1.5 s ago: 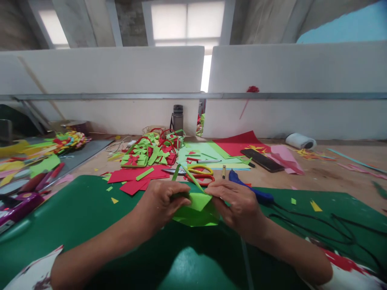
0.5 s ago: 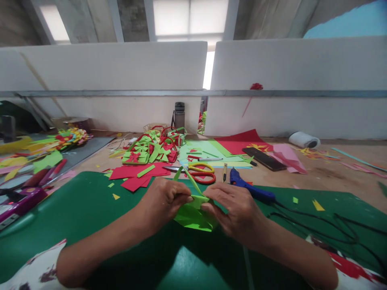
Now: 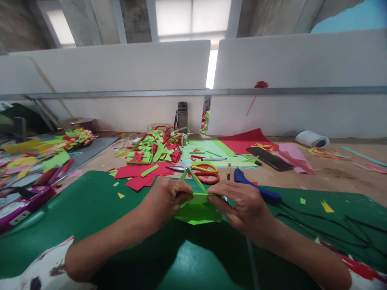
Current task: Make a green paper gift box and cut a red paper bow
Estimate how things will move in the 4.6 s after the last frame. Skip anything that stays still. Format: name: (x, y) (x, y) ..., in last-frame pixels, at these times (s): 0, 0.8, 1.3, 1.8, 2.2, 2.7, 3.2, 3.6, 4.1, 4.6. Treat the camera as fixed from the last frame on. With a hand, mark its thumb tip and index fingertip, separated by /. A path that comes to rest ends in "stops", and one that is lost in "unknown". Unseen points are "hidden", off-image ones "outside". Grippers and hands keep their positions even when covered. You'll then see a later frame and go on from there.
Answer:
green paper gift box with handle: (198, 208) (197, 209) (199, 213) (199, 210) (200, 213) (196, 206) (199, 204) (199, 196) (201, 206) (199, 206)
left hand: (189, 193)/(191, 203) (192, 196)/(193, 205) (191, 198)/(194, 208) (191, 196)/(192, 206) (188, 203)/(192, 212) (186, 198)/(188, 207) (184, 192)/(190, 197) (185, 186)/(184, 188) (195, 195)/(198, 200) (185, 193)/(190, 201)
right hand: (212, 196)/(207, 199) (201, 196)/(207, 205) (206, 197)/(209, 209) (206, 193)/(201, 196) (207, 195)/(202, 204) (208, 193)/(201, 199) (214, 191)/(209, 202) (216, 182)/(213, 191) (204, 188)/(202, 197) (212, 190)/(209, 203)

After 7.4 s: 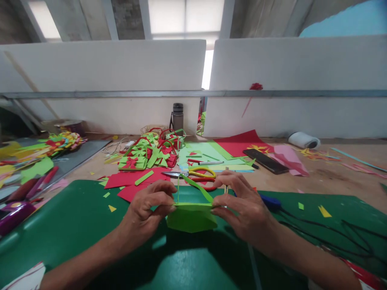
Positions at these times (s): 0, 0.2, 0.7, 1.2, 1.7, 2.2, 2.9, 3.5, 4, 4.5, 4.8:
green paper gift box with handle: (192, 216) (192, 218) (196, 211) (195, 213) (196, 201) (196, 203) (193, 210) (194, 215) (196, 216) stops
left hand: (172, 204)/(175, 213) (173, 204)/(175, 214) (175, 200)/(175, 206) (173, 196)/(172, 209) (186, 210)/(187, 191) (184, 205)/(185, 196) (184, 209)/(186, 206) (184, 220)/(180, 193) (178, 218)/(180, 211) (176, 218)/(178, 219) (177, 215)/(177, 225)
right hand: (215, 202)/(216, 209) (217, 201)/(218, 214) (215, 197)/(212, 195) (214, 194)/(217, 209) (217, 188)/(221, 205) (219, 200)/(207, 182) (214, 204)/(206, 197) (207, 208)/(200, 204) (208, 204)/(201, 201) (210, 204)/(203, 206) (210, 204)/(203, 206)

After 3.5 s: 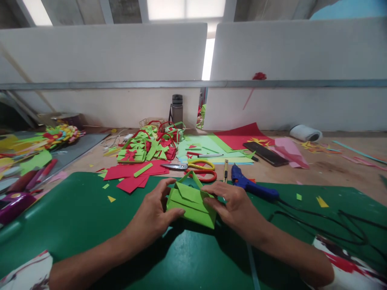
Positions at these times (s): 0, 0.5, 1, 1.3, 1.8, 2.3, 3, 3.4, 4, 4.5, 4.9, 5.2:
green paper gift box with handle: (192, 205) (194, 206) (195, 207) (195, 208) (195, 209) (194, 210) (199, 213) (200, 215) (203, 215) (201, 214) (195, 214) (191, 214)
left hand: (182, 209)/(178, 184) (177, 208)/(179, 201) (174, 208)/(177, 208) (176, 205)/(175, 214) (175, 206)/(175, 217) (178, 210)/(180, 217) (188, 212)/(189, 220) (191, 214)/(191, 221) (195, 215)/(199, 220) (195, 215)/(194, 220) (176, 212)/(181, 217) (169, 214)/(168, 219)
right hand: (206, 198)/(199, 194) (207, 194)/(200, 192) (208, 194)/(202, 196) (208, 194)/(201, 196) (206, 197)/(200, 200) (206, 203)/(201, 205) (205, 205)/(201, 207) (206, 206)/(203, 208) (206, 205)/(204, 208) (207, 207)/(205, 211) (216, 212)/(207, 214) (217, 218)/(207, 215)

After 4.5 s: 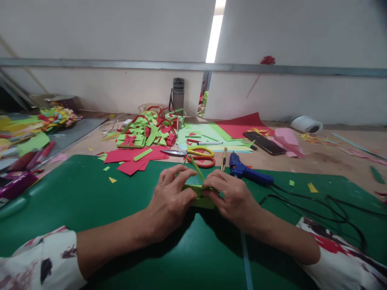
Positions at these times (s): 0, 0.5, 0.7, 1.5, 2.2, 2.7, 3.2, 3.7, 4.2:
green paper gift box with handle: (200, 194) (194, 194) (191, 193) (188, 194) (190, 189) (186, 186) (198, 188) stops
left hand: (194, 194)/(193, 199) (176, 192)/(181, 196) (169, 193)/(169, 197) unknown
right hand: (205, 188)/(203, 192) (214, 192)/(205, 194) (216, 197)/(205, 195) (210, 205)/(196, 197) (203, 192)/(195, 177) (201, 192)/(193, 175) (210, 191)/(201, 176) (206, 198)/(208, 185) (203, 203)/(203, 173)

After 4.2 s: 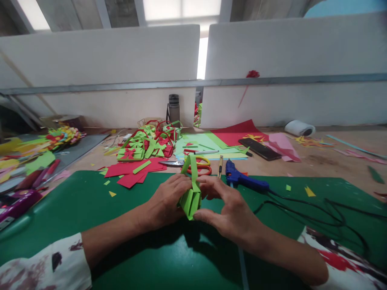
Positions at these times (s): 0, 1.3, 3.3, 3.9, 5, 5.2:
green paper gift box with handle: (190, 200) (186, 190) (181, 179) (183, 182) (180, 180) (180, 180)
left hand: (199, 208)/(200, 194) (192, 196)/(194, 178) (184, 184)/(188, 172) (186, 186)/(192, 170) (184, 182)/(187, 170) (184, 183)/(187, 171)
right hand: (196, 212)/(195, 182) (189, 201)/(189, 174) (185, 190)/(182, 170) (185, 180)/(180, 169) (182, 190)/(178, 171) (183, 193)/(177, 171)

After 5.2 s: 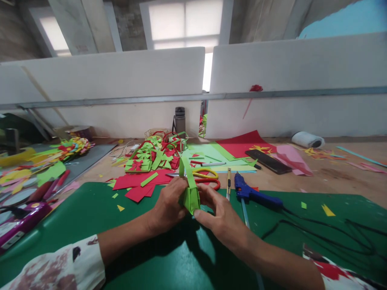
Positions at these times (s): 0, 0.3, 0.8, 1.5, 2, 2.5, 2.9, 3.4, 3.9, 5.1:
green paper gift box with handle: (191, 197) (189, 193) (186, 187) (202, 192) (198, 196) (191, 190) (191, 194) (192, 201) (194, 205) (190, 197)
left hand: (194, 199)/(198, 188) (194, 201)/(195, 184) (197, 201)/(190, 171) (200, 211)/(196, 204) (191, 193)/(197, 181) (186, 197)/(188, 176) (190, 202)/(193, 180) (193, 204)/(197, 188) (195, 206)/(201, 192) (190, 198)/(191, 184)
right hand: (194, 212)/(188, 188) (193, 202)/(191, 187) (200, 206)/(199, 176) (216, 188)/(204, 169) (208, 194)/(197, 181) (202, 204)/(206, 176) (195, 217)/(193, 191) (198, 217)/(193, 193) (200, 210)/(193, 194) (200, 213)/(196, 197)

